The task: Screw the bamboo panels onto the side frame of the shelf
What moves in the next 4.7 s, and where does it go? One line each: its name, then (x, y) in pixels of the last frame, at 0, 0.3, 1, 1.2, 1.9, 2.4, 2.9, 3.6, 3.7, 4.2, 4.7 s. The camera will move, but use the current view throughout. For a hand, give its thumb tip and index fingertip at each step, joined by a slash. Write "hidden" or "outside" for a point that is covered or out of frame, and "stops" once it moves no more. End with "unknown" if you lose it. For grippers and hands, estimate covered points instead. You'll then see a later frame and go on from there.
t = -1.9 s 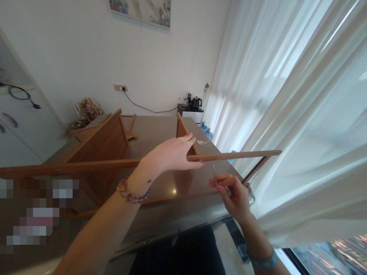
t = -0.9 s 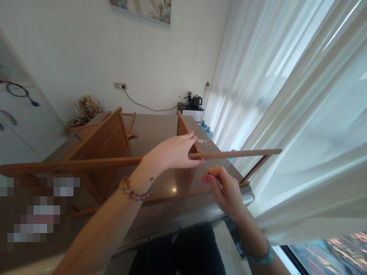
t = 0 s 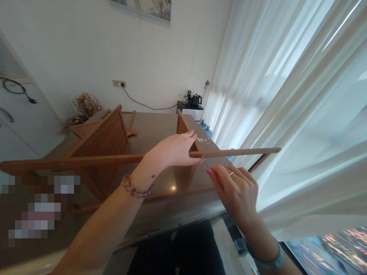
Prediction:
right hand: (208, 172)/(216, 181) (208, 172)/(215, 184) (207, 172)/(211, 162) (201, 178)/(198, 173) (204, 173)/(199, 162) (209, 169)/(213, 159) (210, 167)/(216, 173) (201, 171)/(203, 170) (200, 174)/(205, 167) (204, 178)/(200, 174) (211, 168)/(207, 171)

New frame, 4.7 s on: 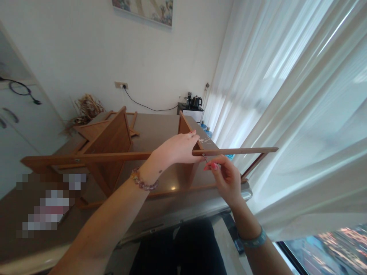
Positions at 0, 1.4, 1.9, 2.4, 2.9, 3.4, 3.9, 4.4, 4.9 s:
left hand: (204, 159)/(198, 142) (205, 158)/(200, 149) stops
right hand: (212, 165)/(209, 168) (206, 172)/(207, 165) (211, 176)/(204, 166) (212, 164)/(208, 158) (210, 165)/(212, 176) (210, 167)/(211, 161) (213, 177)/(205, 174) (216, 162)/(216, 152) (211, 169)/(212, 173)

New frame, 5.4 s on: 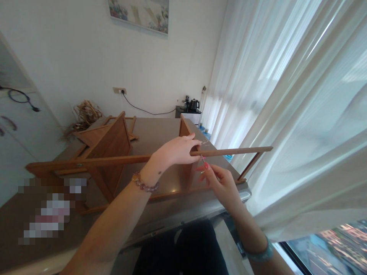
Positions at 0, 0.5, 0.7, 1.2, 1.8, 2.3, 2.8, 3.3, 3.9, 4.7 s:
right hand: (206, 166)/(197, 170) (211, 174)/(205, 170) (206, 167)/(207, 167) (206, 169)/(208, 161) (207, 163)/(200, 176) (207, 171)/(211, 168) (208, 163)/(212, 173) (211, 163)/(208, 181) (209, 165)/(201, 179) (212, 162)/(202, 182)

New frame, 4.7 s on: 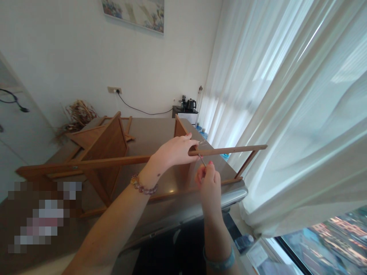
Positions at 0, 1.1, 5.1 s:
left hand: (202, 158)/(197, 152) (201, 158)/(197, 150) (101, 173)/(99, 174)
right hand: (210, 161)/(200, 181) (210, 165)/(207, 157) unknown

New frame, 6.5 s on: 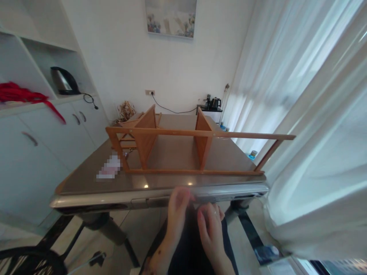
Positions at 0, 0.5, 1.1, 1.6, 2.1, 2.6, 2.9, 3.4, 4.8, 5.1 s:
metal hex key: hidden hidden hidden hidden hidden hidden hidden hidden (215, 183) (206, 182)
small metal screw: hidden hidden (197, 202) (201, 192) (207, 185) (208, 185) (208, 181) (211, 178) (198, 175) (200, 175)
left hand: (188, 194)/(187, 193) (197, 195)/(199, 191) (189, 197)/(202, 197) (192, 191)/(205, 188) (198, 185)/(210, 181) (207, 182)/(210, 179) (206, 180)/(209, 180) (210, 177)/(212, 178) (197, 175)/(197, 173) (198, 174)/(198, 174)
right hand: (202, 212)/(200, 217) (202, 205)/(203, 203) (201, 206)/(201, 201) (204, 197)/(203, 193) (209, 189)/(210, 186) (207, 191)/(207, 191) (208, 190)/(209, 189) (213, 185)/(210, 184) (214, 181)/(214, 182) (207, 181)/(207, 183)

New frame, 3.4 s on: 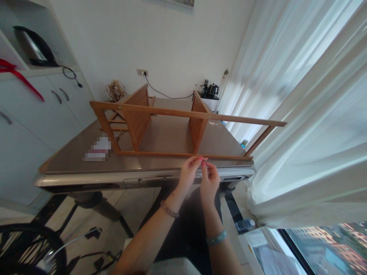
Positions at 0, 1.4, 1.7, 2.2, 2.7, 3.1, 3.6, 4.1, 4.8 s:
metal hex key: hidden (207, 165) (199, 165) (208, 151) stops
small metal screw: (204, 160) (191, 157) stops
left hand: (203, 159)/(205, 159) (190, 158)/(190, 156) (191, 157)/(191, 156) (191, 158)/(191, 155) (192, 158)/(191, 154) (192, 159)/(191, 153) (192, 159)/(192, 156) stops
right hand: (205, 166)/(203, 166) (206, 164)/(206, 165) (200, 163)/(200, 165) (207, 150)/(208, 153) (206, 150)/(204, 152) (200, 158)/(196, 157) (199, 160)/(196, 157) (209, 150)/(210, 150) (208, 146)/(207, 151)

